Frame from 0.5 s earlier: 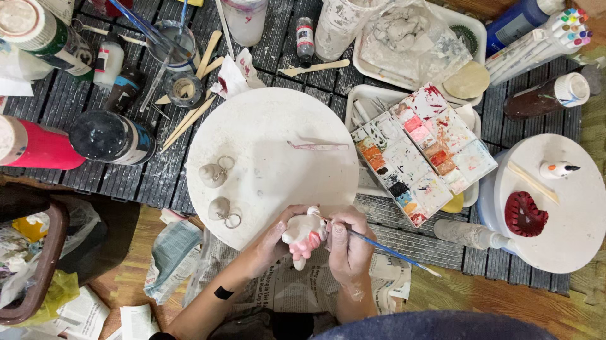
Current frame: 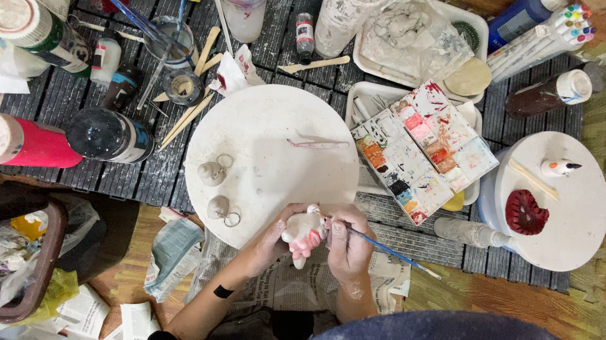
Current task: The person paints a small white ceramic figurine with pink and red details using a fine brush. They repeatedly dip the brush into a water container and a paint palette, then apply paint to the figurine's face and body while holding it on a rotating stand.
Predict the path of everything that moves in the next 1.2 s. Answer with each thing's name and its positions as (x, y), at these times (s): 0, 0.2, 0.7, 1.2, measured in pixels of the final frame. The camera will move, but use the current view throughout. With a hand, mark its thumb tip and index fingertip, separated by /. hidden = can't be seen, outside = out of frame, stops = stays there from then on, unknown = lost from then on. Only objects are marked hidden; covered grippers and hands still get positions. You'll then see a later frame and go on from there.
fine blue-handled paintbrush: (381, 246) (381, 247) (389, 239) (405, 219)
right hand: (337, 221)/(336, 214) (338, 221)/(336, 214) (353, 222)/(350, 217) (378, 207)/(380, 205)

